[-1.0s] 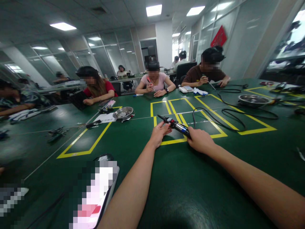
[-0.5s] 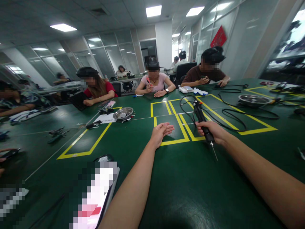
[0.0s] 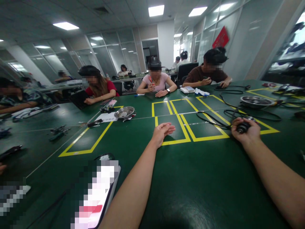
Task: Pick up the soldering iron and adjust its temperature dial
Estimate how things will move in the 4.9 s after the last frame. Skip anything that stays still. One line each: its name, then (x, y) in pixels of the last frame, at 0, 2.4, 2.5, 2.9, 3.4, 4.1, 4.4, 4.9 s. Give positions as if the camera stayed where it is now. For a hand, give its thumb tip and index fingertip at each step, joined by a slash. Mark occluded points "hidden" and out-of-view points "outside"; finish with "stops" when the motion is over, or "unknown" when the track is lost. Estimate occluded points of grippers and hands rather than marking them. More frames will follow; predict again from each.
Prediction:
black and blue corded soldering iron / electric tool: hidden (216, 114) (209, 114) (191, 128) stops
left hand: (170, 125)/(171, 124) (170, 126)/(171, 124) (171, 127)/(171, 125) (176, 130)/(173, 124) stops

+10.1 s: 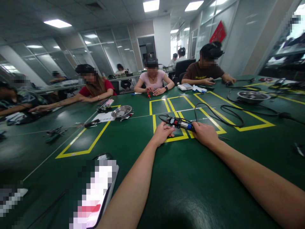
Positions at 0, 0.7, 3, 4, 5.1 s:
black and blue corded soldering iron / electric tool: (188, 126) (187, 126) (235, 114) (187, 125) (186, 126)
right hand: (194, 131)/(194, 127) (193, 131)/(193, 128) (225, 113)/(228, 115) (193, 130)/(193, 125) (192, 131)/(193, 127)

